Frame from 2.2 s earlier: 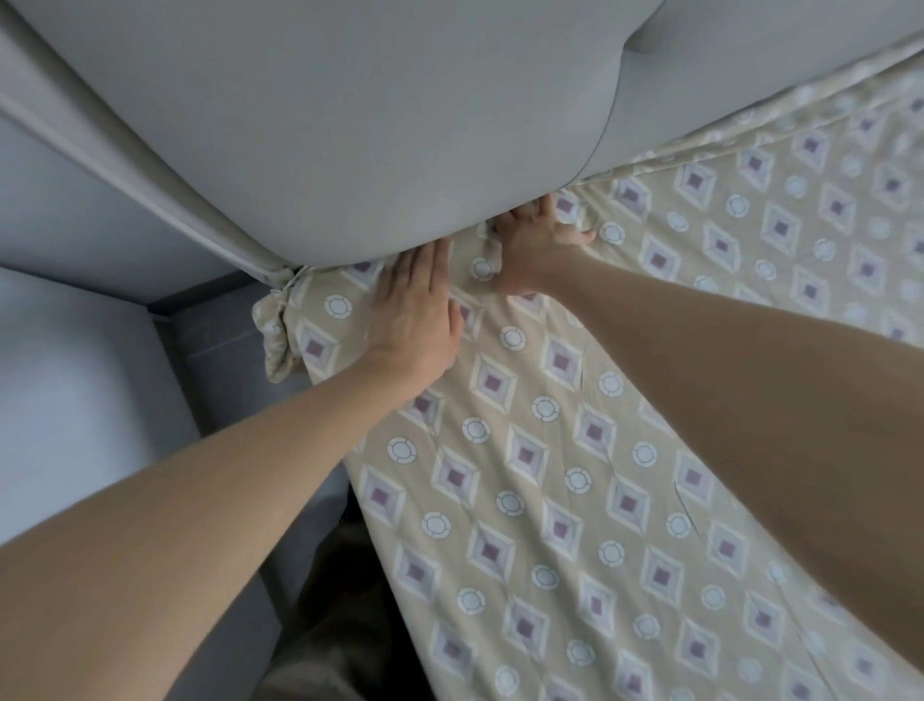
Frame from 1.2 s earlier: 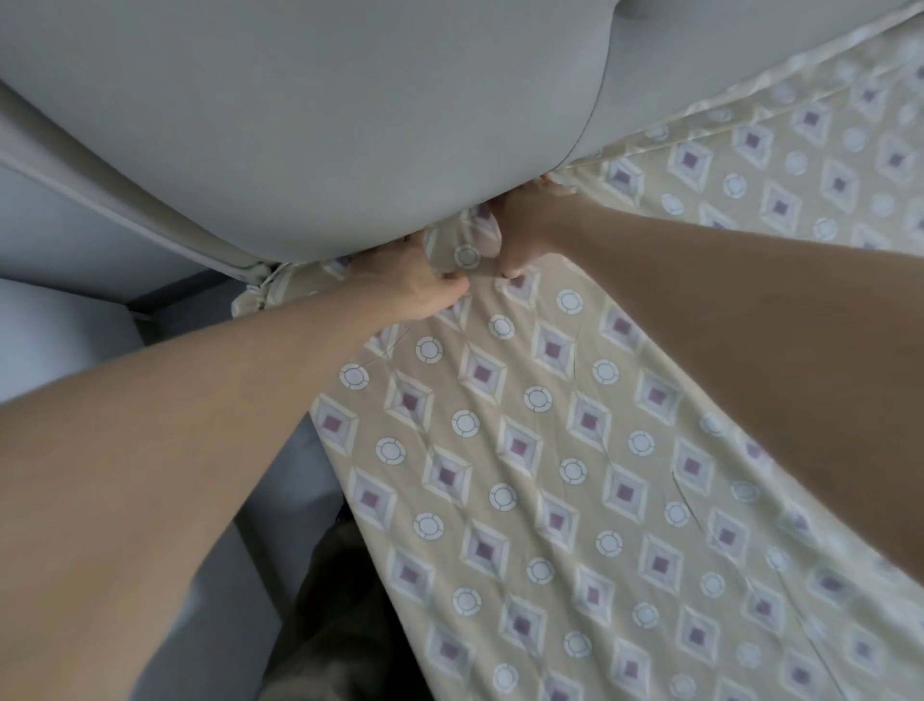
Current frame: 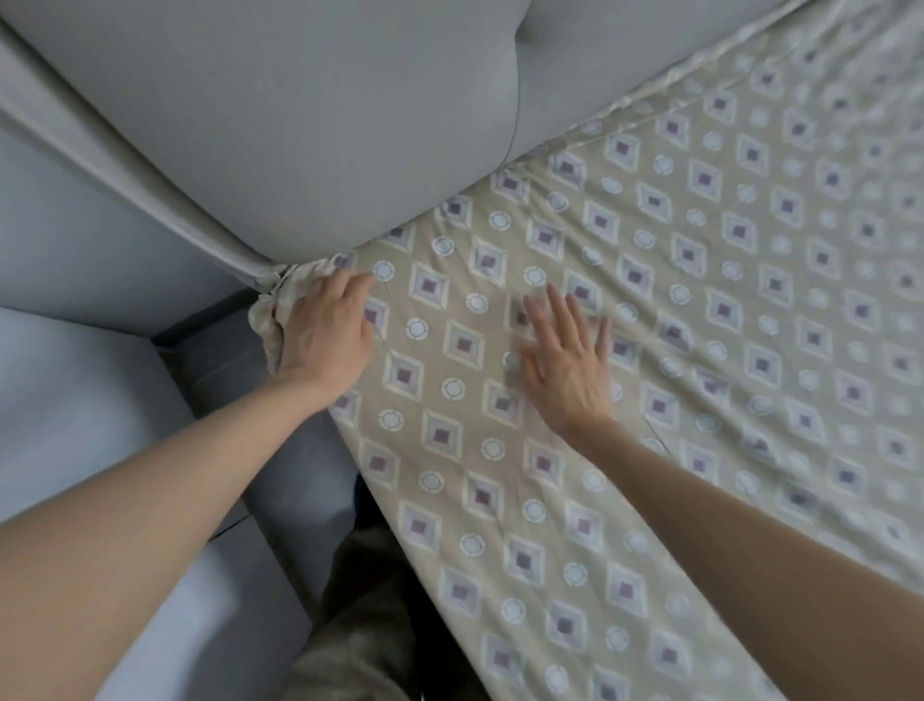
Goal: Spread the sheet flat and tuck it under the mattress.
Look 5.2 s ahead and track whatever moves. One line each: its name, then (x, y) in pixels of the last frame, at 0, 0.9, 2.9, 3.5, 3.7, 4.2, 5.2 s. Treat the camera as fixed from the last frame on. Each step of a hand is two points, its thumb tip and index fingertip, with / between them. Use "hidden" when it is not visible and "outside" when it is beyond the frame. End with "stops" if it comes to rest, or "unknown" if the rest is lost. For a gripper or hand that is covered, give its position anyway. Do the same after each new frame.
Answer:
beige diamond-patterned bed sheet: (657, 354) (710, 221) (687, 241) (684, 237) (680, 241) (685, 246) (643, 267)
left hand: (360, 309)/(370, 270) (497, 212)/(497, 168) (629, 163)/(618, 117) (630, 136)/(599, 98) (629, 135)/(597, 96) (629, 139)/(599, 98) (593, 166)/(550, 123)
right hand: (529, 345)/(530, 296) (553, 178)/(575, 137) (717, 88)/(694, 85) (708, 78)/(698, 59) (685, 78)/(671, 82) (678, 80)/(672, 81) (640, 116)/(612, 87)

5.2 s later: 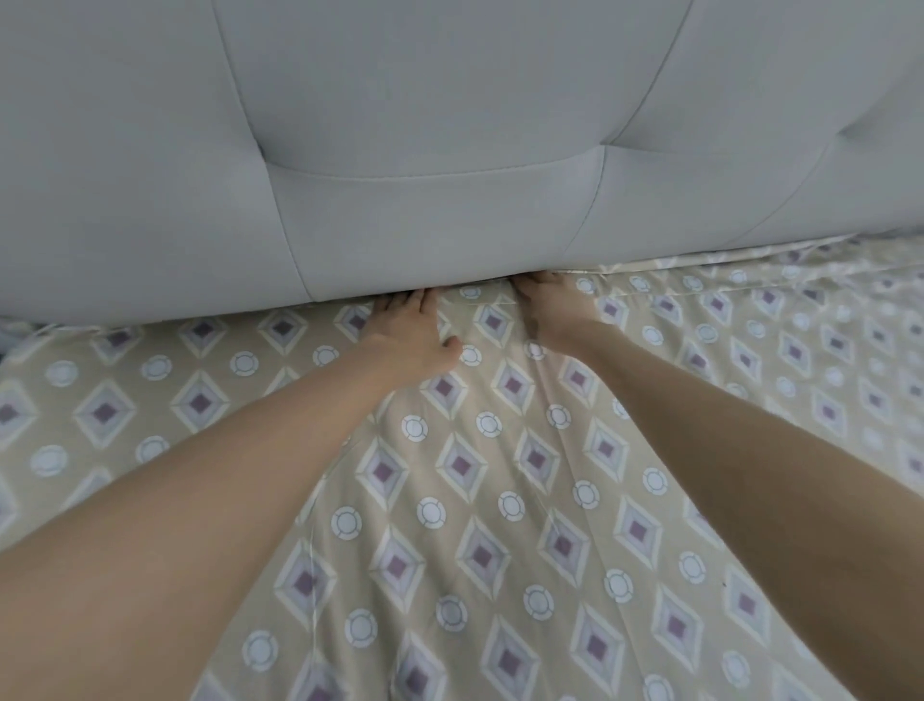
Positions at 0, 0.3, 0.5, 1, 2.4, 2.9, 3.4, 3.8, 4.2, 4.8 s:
beige diamond-patterned bed sheet: (498, 463) (550, 466) (584, 454) (594, 441) (620, 434) (627, 436) (634, 437) (578, 451) (446, 492) (221, 529)
left hand: (456, 333)/(429, 278) (510, 346)/(505, 295) (560, 348)/(535, 291) (600, 318)/(577, 261) (609, 312)/(578, 259) unknown
right hand: (530, 303)/(510, 268) (621, 319)/(642, 288) (667, 301)/(688, 272) (657, 271)/(658, 267) (731, 257)/(732, 263) unknown

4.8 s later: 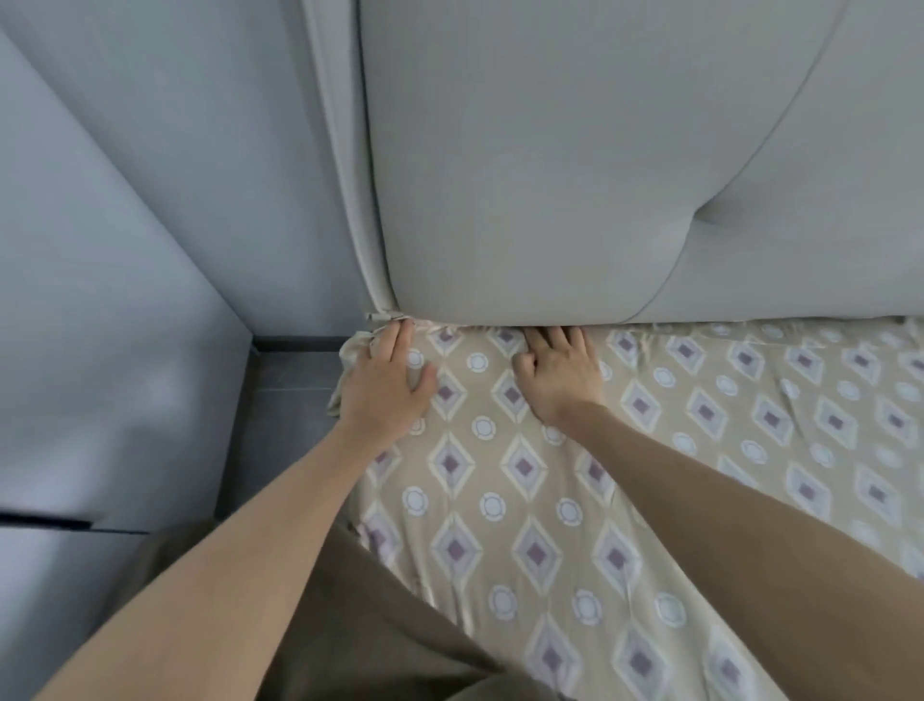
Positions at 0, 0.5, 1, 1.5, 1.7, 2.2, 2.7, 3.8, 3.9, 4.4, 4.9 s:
beige diamond-patterned bed sheet: (577, 499) (652, 470) (619, 450) hidden hidden hidden hidden outside outside outside outside
left hand: (429, 361)/(405, 318) (370, 363)/(372, 351) (371, 349)/(383, 341) (374, 301)/(382, 336) (553, 212)/(571, 230) outside outside/(869, 563) (531, 651)/(512, 653) (524, 653)/(507, 661) (409, 698)/(439, 669) (375, 603)/(367, 593)
right hand: (529, 349)/(521, 326) (474, 371)/(486, 328) (423, 375)/(431, 336) (572, 425)/(532, 395) outside/(894, 457) unknown

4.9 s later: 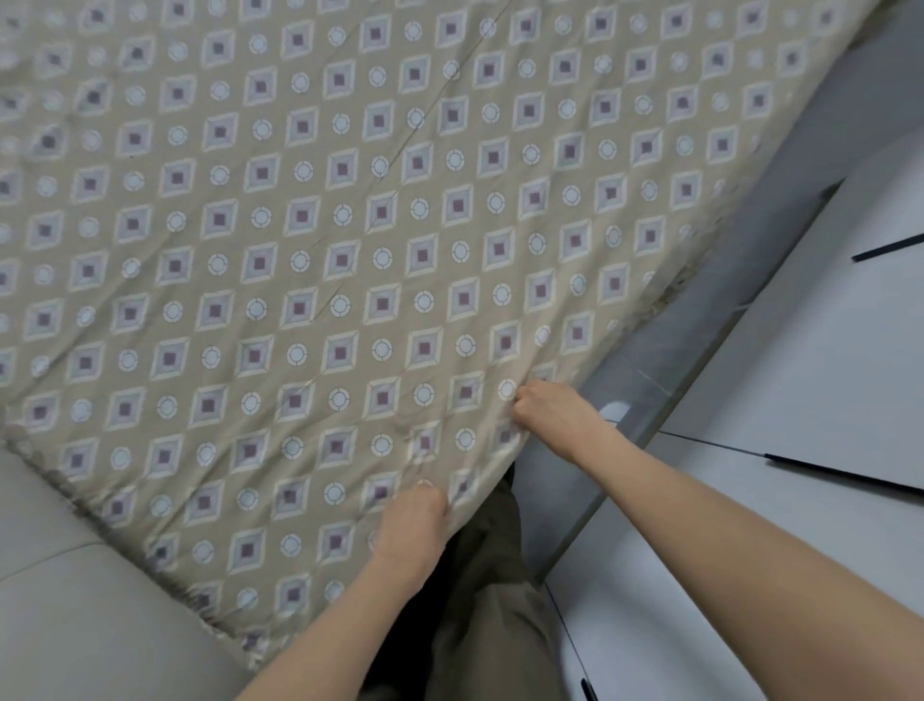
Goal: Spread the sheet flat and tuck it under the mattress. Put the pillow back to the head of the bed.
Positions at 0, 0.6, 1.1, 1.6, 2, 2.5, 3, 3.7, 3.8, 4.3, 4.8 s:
beige diamond-patterned bed sheet: (354, 253) (356, 252) (326, 32) stops
left hand: (434, 505)/(436, 510) (428, 515)/(443, 523) (436, 455)/(446, 432) (243, 159)/(288, 132) unknown
right hand: (540, 403)/(524, 410) (547, 405)/(532, 413) (557, 391)/(531, 381) (632, 98)/(575, 117) unknown

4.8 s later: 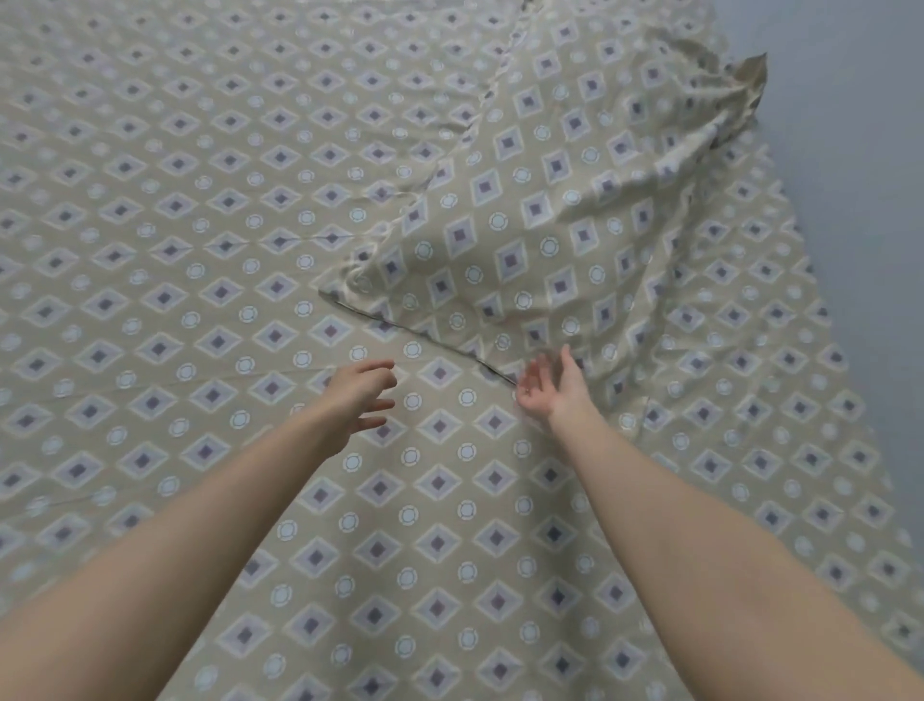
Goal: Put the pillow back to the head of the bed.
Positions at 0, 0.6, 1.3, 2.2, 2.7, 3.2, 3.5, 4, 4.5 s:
beige diamond-patterned pillow: (556, 195) (560, 181) (343, 134) (31, 535) (109, 548) (182, 512) (188, 501) (175, 512) (176, 513)
left hand: (390, 380)/(397, 364) (371, 380)/(382, 368) outside/(92, 254) outside outside outside outside outside outside
right hand: (558, 340)/(533, 353) (560, 320)/(565, 326) outside outside outside (50, 478)/(43, 437) (80, 480)/(88, 429) (143, 465)/(215, 400) (134, 464)/(241, 423)

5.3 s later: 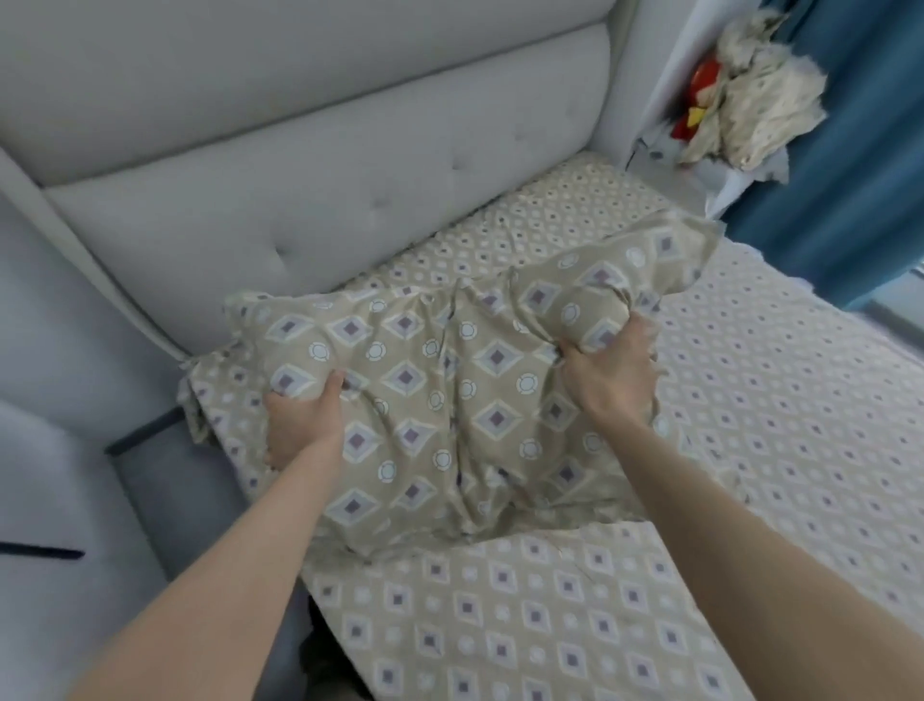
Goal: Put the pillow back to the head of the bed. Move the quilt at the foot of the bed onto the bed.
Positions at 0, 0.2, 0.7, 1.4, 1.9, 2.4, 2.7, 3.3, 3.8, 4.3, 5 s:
beige diamond-patterned pillow: (462, 397) (387, 349) (368, 357) (368, 357) (359, 363) (370, 369) (366, 367) (378, 355) stops
left hand: (337, 366)/(283, 398) (255, 337)/(210, 381) (243, 326)/(208, 331) (303, 365)/(287, 345) (259, 327)/(233, 376) (240, 360)/(232, 384) (213, 358)/(194, 368) (238, 333)/(240, 312) (408, 387)/(415, 338) (825, 514)/(838, 450) unknown
right hand: (567, 337)/(625, 318) (454, 251)/(496, 228) (391, 275)/(400, 259) (448, 343)/(450, 324) (337, 317)/(336, 293) (305, 344)/(311, 322) (293, 361)/(296, 335) (339, 326)/(339, 303) (586, 418)/(572, 370) outside unknown

